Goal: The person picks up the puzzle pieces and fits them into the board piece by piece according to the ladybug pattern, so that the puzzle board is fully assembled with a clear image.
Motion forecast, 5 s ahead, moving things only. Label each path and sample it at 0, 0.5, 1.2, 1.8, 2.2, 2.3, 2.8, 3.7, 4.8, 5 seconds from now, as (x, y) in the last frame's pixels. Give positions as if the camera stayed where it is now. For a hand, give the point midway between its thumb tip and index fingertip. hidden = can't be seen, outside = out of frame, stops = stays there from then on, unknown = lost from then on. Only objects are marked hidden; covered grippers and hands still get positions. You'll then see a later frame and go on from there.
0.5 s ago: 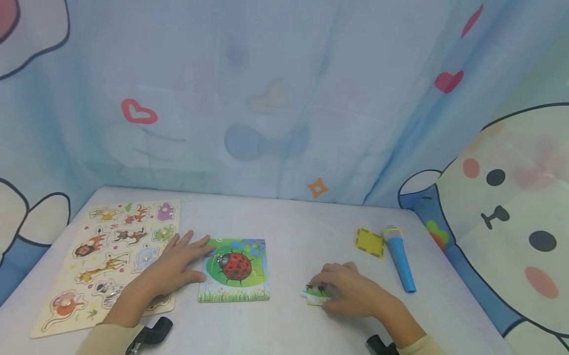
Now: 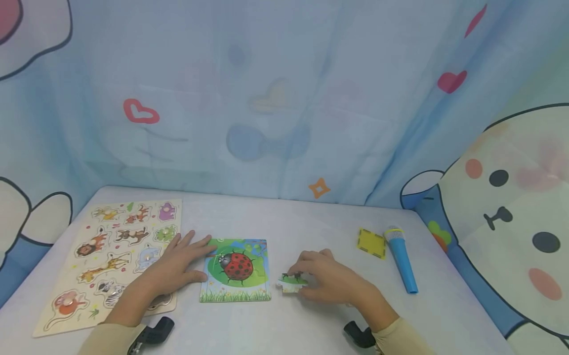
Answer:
green grass puzzle piece with black marks: (293, 283) (255, 286) (234, 293) stops
green leaf corner puzzle piece: hidden (352, 292) (352, 292) (352, 292) (352, 292) (352, 292) (352, 292) (352, 292) (317, 282) (304, 281)
right hand: (309, 281) (276, 280) (255, 287) (254, 288) (257, 283) (262, 281) (300, 273) (357, 286) (328, 280) (315, 279)

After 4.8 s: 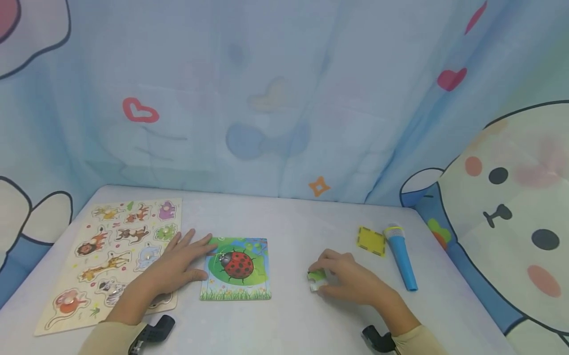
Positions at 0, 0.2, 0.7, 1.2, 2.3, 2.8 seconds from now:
green leaf corner puzzle piece: (317, 280) (304, 279) (277, 280) (258, 283) (256, 288) hidden
right hand: (328, 279) (315, 277) (290, 277) (273, 281) (269, 283) unknown

